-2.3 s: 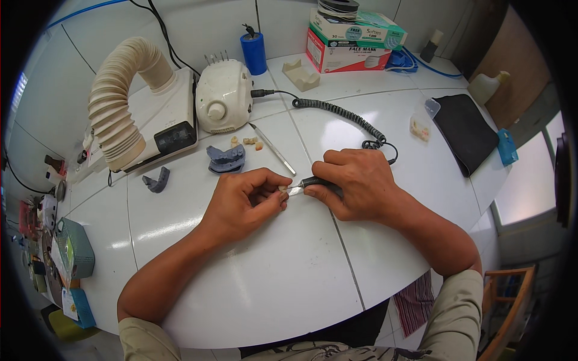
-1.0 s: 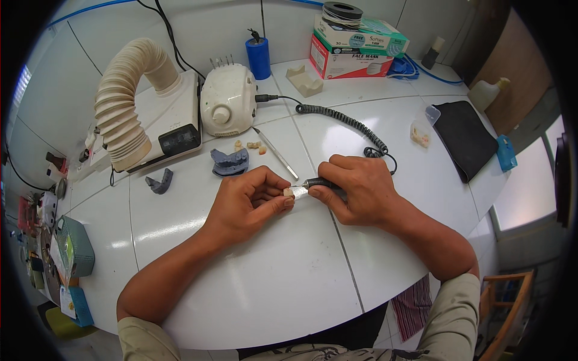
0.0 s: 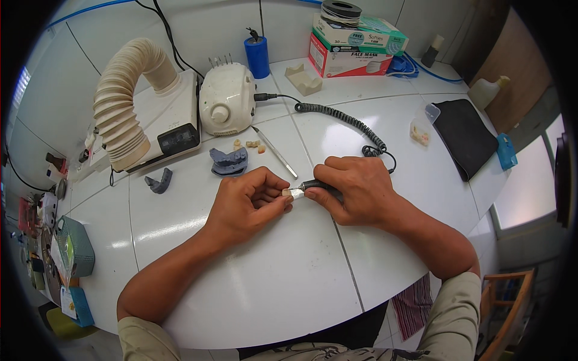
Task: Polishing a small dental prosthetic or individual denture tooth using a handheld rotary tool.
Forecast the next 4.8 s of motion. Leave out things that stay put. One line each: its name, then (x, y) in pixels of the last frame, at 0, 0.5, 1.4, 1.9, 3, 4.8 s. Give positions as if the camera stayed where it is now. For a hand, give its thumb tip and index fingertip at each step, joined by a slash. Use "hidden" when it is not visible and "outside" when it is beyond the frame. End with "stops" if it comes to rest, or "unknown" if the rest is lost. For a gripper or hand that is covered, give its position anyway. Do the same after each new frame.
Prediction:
black rotary handpiece with coiled cord: (318, 184) (316, 188) (321, 186) (321, 191) (320, 199) hidden
small ivory dental prosthetic tooth: (286, 193) (286, 193) (285, 195) (283, 201) (287, 207) (284, 207)
right hand: (310, 195)/(326, 187) (309, 196)/(325, 189) (312, 194)/(328, 188) (312, 200)/(330, 190) (314, 210)/(328, 196) unknown

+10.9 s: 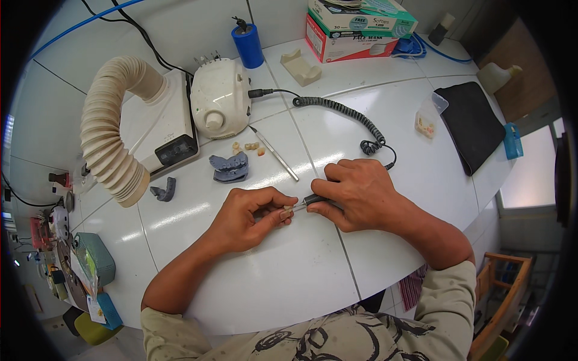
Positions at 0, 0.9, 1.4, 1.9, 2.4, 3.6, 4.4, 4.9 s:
left hand: (281, 212)/(292, 203) (281, 212)/(293, 203) (283, 211)/(292, 204) (286, 215)/(282, 208) (286, 216)/(281, 210) (283, 209)/(286, 203) (283, 211)/(288, 204) unknown

